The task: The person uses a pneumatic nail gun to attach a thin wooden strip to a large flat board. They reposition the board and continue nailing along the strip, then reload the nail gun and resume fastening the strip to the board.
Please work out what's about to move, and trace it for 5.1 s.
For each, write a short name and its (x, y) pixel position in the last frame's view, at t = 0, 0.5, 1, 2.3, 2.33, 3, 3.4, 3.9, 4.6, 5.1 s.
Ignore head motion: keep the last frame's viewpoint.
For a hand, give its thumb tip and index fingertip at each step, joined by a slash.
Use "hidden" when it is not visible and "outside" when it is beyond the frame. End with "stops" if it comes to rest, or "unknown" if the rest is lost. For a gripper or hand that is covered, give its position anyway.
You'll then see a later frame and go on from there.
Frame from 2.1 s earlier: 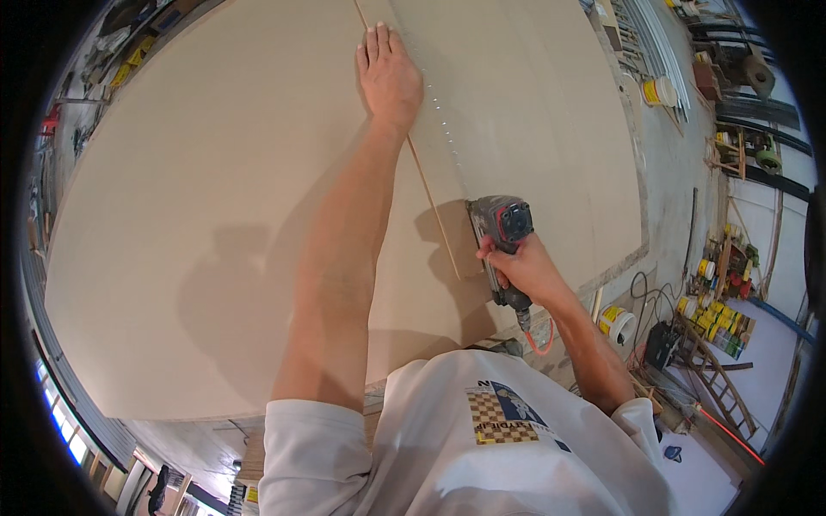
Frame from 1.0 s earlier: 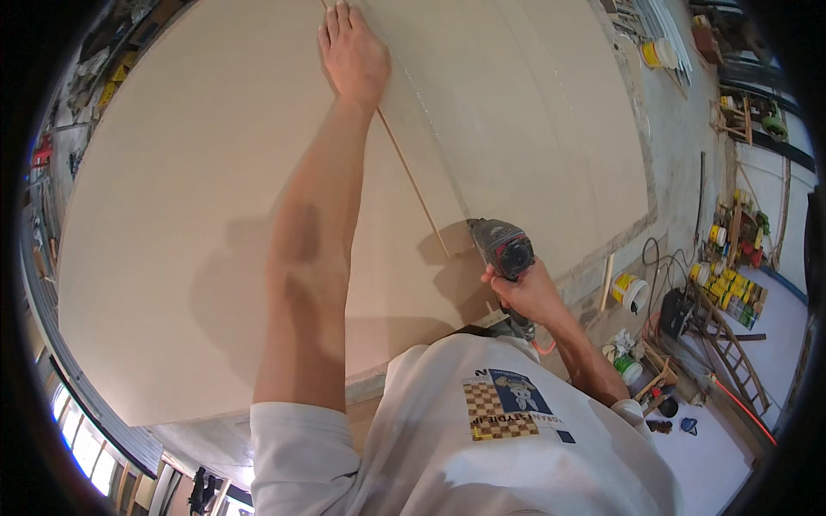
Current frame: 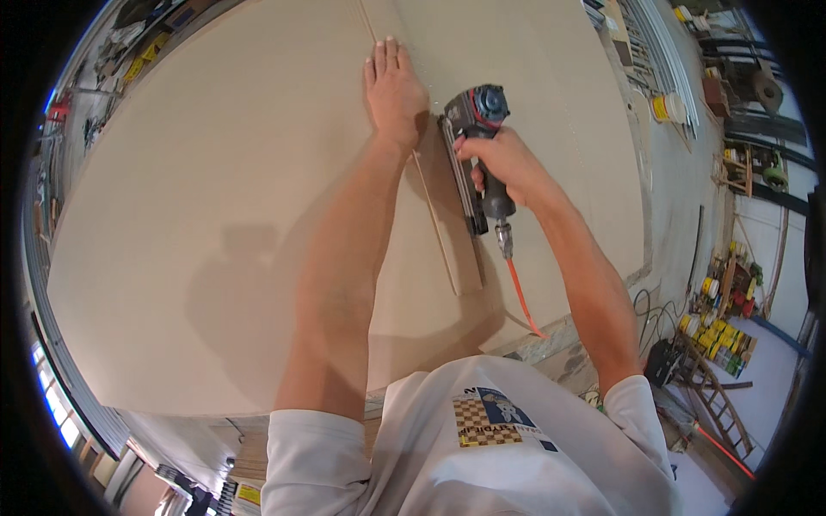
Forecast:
gray and red pneumatic nail gun: (478, 144) (477, 134) (476, 135) (521, 302) (524, 312) (545, 347) (548, 336) (553, 334) stops
thin wooden strip: (418, 121) (421, 124) (422, 137) (417, 139) (418, 140) (396, 143) (435, 266) stops
left hand: (406, 74)/(399, 43) (411, 82)/(405, 51) (413, 92)/(410, 61) (408, 86)/(406, 58) (409, 85)/(407, 57) (406, 82)/(382, 53) (445, 229)/(427, 199) (446, 224)/(431, 196) (455, 227)/(440, 200) (452, 223)/(435, 194)
right hand: (462, 156)/(460, 155) (461, 140)/(466, 144) (459, 146)/(460, 145) (509, 312)/(508, 307) (511, 322)/(509, 319) (535, 354)/(531, 344) (539, 342)/(535, 335) (547, 341)/(544, 332) stops

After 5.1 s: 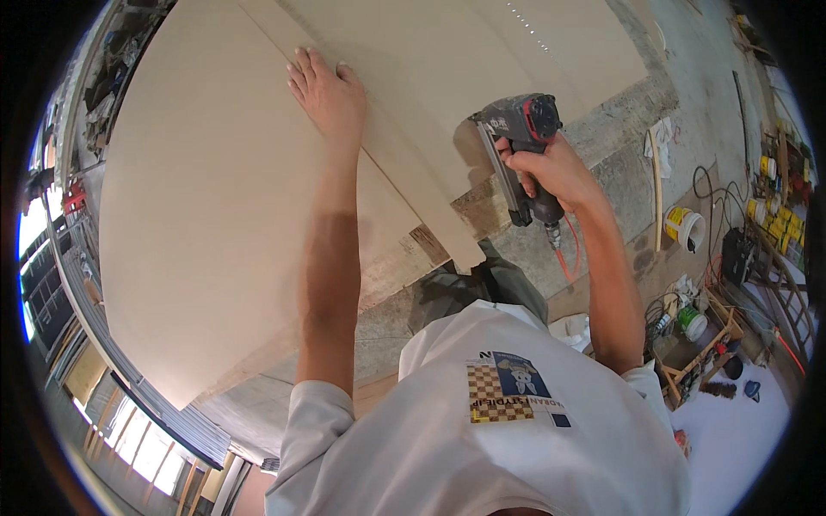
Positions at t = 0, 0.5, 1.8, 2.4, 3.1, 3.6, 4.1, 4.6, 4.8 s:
gray and red pneumatic nail gun: (521, 147) (520, 146) (519, 149) (435, 129) (446, 142) (454, 156) (474, 176) (481, 193) (488, 203)
thin wooden strip: (354, 116) (353, 112) (361, 113) (363, 103) stops
right hand: (511, 158)/(505, 150) (510, 157)/(504, 148) (507, 161)/(503, 150) (421, 143)/(425, 142) (433, 158)/(435, 155) (440, 170)/(445, 171) (463, 194)/(460, 186) (470, 214)/(473, 213) (476, 223)/(475, 217)

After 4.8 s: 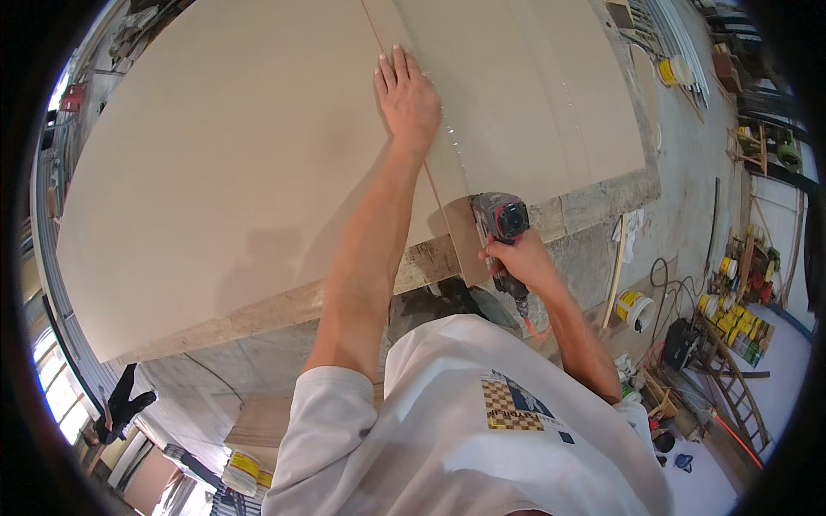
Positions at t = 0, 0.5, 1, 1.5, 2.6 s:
gray and red pneumatic nail gun: (502, 233) (500, 249) (499, 259) (518, 270) (631, 247)
right hand: (488, 247)/(487, 243) (489, 264)/(490, 264) (486, 277)/(489, 275) (505, 289)/(509, 286) (626, 258)/(627, 263)

